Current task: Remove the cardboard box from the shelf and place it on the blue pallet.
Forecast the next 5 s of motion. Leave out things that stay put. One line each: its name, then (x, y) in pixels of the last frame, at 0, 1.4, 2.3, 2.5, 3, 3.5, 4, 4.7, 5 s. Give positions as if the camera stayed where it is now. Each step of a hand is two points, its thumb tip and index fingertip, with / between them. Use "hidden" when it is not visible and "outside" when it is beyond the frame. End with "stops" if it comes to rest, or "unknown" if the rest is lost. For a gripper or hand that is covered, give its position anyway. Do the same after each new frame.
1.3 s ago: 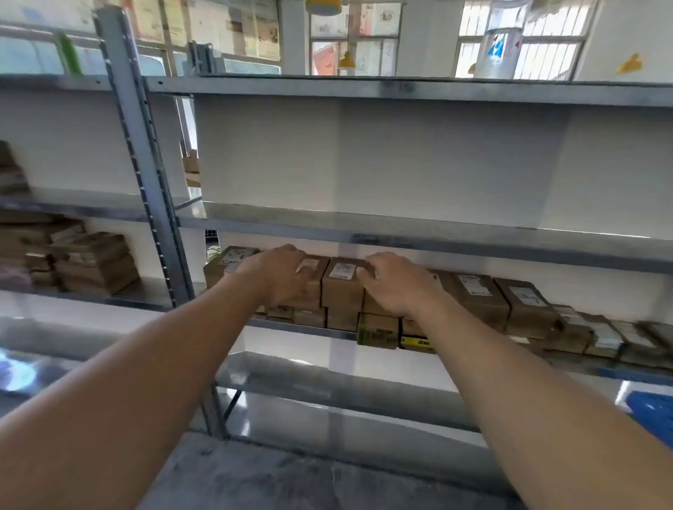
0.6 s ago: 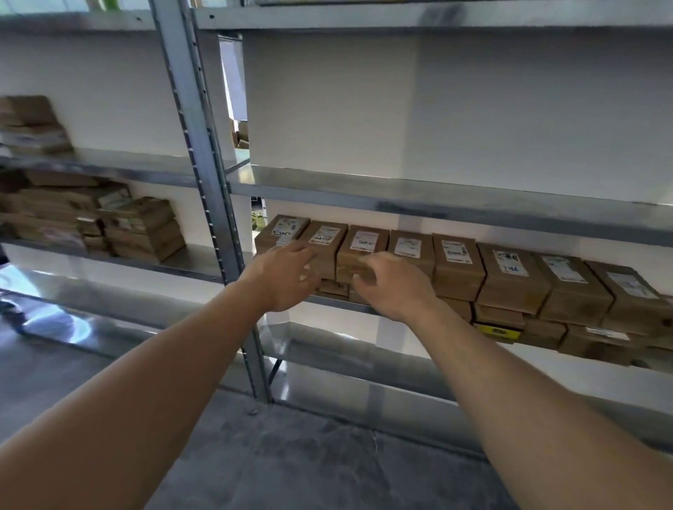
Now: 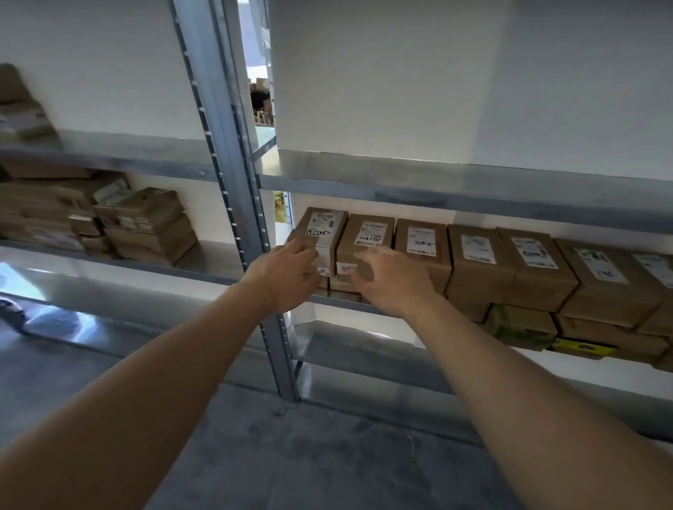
cardboard box with white tape: (318, 236) (313, 231) (301, 227) (298, 229) (298, 242) (307, 245) (343, 266) (525, 336) (648, 385)
left hand: (321, 268)/(321, 256) (304, 239)/(308, 226) (289, 239)/(293, 218) (282, 241)/(280, 216) (283, 254)/(275, 225) (293, 259)/(292, 228) (321, 281)/(332, 242) (489, 350)/(505, 299) (602, 394)/(625, 338)
right hand: (351, 267)/(355, 254) (317, 240)/(317, 242) (308, 233)/(319, 224) (302, 236)/(319, 222) (298, 257)/(323, 232) (302, 262)/(334, 238) (325, 281)/(373, 265) (503, 359)/(572, 352) (624, 412)/outside

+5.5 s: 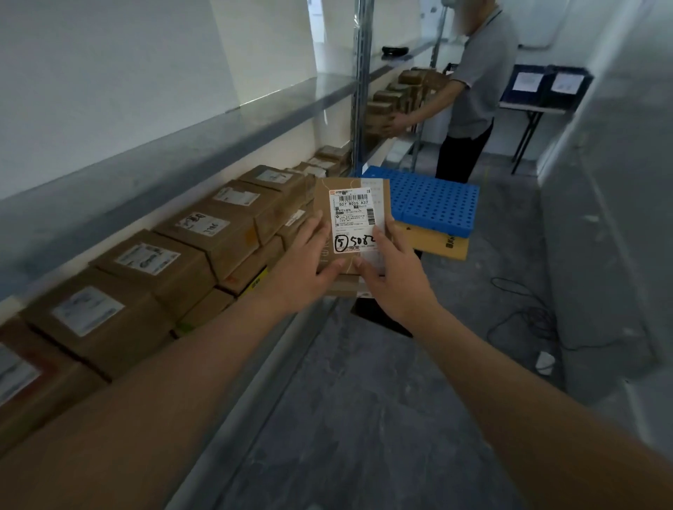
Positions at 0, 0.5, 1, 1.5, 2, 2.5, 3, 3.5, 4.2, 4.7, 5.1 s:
cardboard box with white tape: (352, 233) (370, 194) (389, 167) (403, 151) (395, 149) (389, 158) (388, 161) (383, 161) stops
left hand: (344, 258)/(326, 218) (357, 204)/(348, 174) (384, 169)/(376, 148) (401, 150)/(392, 133) (389, 145)/(386, 132) (382, 153)/(381, 142) (383, 156)/(382, 146) (377, 156)/(375, 148) (374, 157)/(376, 149) stops
right hand: (357, 259)/(378, 225) (367, 206)/(389, 182) (391, 171)/(408, 154) (407, 151)/(420, 138) (395, 146)/(406, 138) (388, 156)/(397, 149) (390, 161)/(396, 154) (384, 159)/(390, 154) stops

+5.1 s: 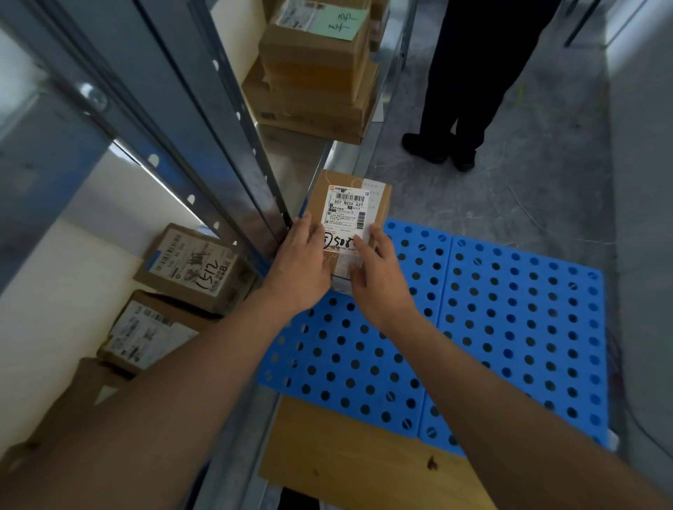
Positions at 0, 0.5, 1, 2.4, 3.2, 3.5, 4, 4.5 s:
left hand: (324, 261)/(317, 220) (335, 259)/(328, 227) (335, 300)/(331, 263) outside unknown
right hand: (357, 267)/(360, 236) (357, 260)/(367, 225) (356, 288)/(369, 265) outside unknown

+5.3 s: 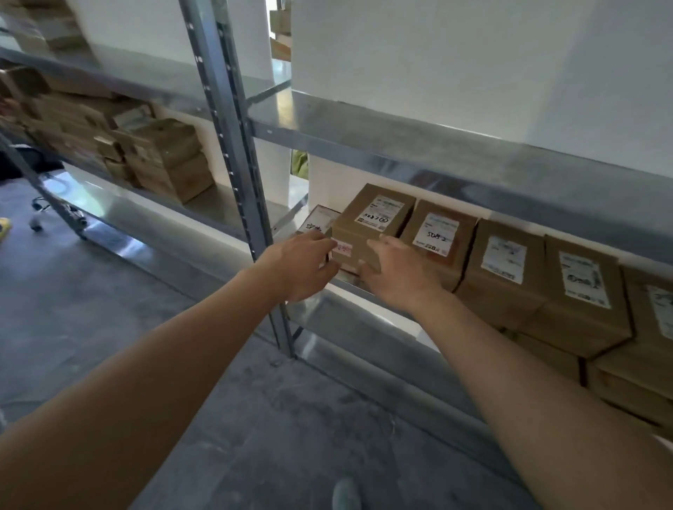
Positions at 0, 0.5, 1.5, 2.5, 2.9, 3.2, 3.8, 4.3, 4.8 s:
cardboard box with pink sticker: (372, 223) (372, 223) (359, 226) (330, 224) (309, 238) (316, 243) (426, 379) outside outside
left hand: (339, 258)/(335, 256) (344, 217)/(347, 219) (340, 211)/(354, 199) (303, 226)/(321, 210) (271, 242)/(294, 218) (267, 253)/(298, 222) (323, 377)/(386, 338) outside outside
right hand: (360, 260)/(368, 247) (361, 222)/(367, 215) (347, 220)/(365, 210) (303, 235)/(335, 217) (272, 257)/(314, 229) (264, 269)/(312, 237) (313, 406)/(417, 398) outside unknown

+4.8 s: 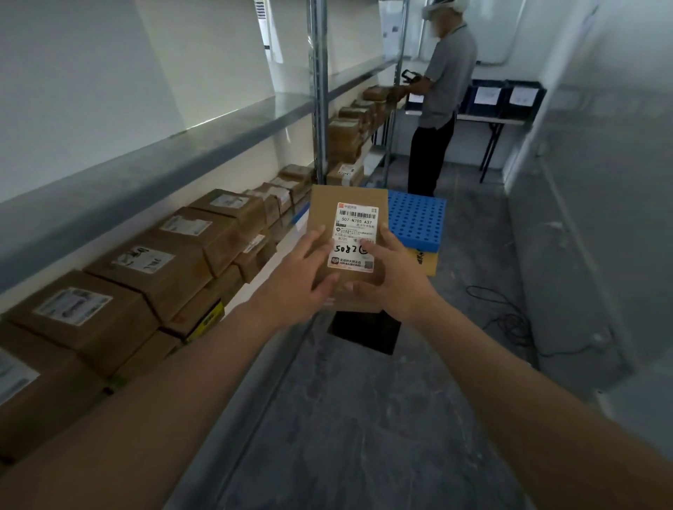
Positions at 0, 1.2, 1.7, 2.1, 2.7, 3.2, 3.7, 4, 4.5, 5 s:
cardboard box with pink sticker: (349, 246) (393, 171) (380, 167) (376, 168) (375, 176) (374, 181) stops
left hand: (337, 274)/(328, 241) (391, 171)/(385, 158) (374, 164)/(372, 155) (368, 164)/(368, 157) (371, 172)/(370, 167) (369, 177)/(369, 173) (361, 179)/(361, 172) (360, 179)/(359, 172) (361, 173)/(361, 169) (360, 147)/(357, 151)
right hand: (351, 288)/(363, 238) (392, 171)/(407, 157) (375, 164)/(389, 153) (369, 163)/(381, 155) (374, 175)/(381, 166) (372, 180)/(381, 173) (369, 183)/(378, 175) (371, 182)/(377, 174) (373, 176)/(375, 170) (368, 148)/(372, 152)

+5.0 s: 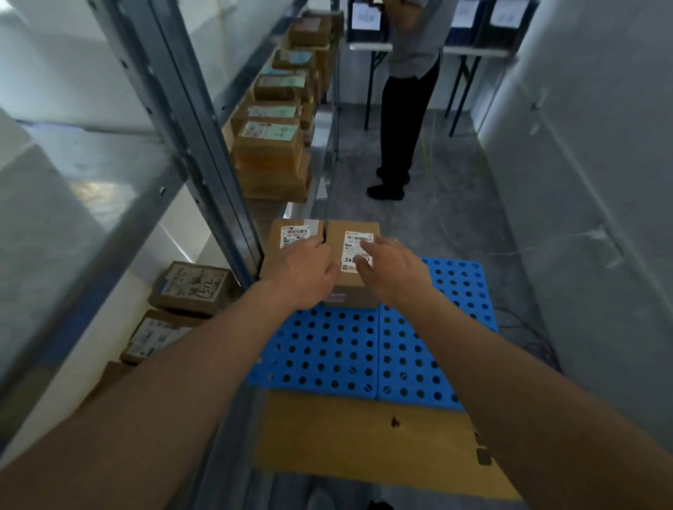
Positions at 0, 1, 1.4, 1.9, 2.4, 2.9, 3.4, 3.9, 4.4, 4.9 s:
left hand: (337, 258)/(327, 255) (302, 344)/(270, 338) outside unknown
right hand: (358, 255)/(364, 248) (318, 318)/(313, 311) outside unknown

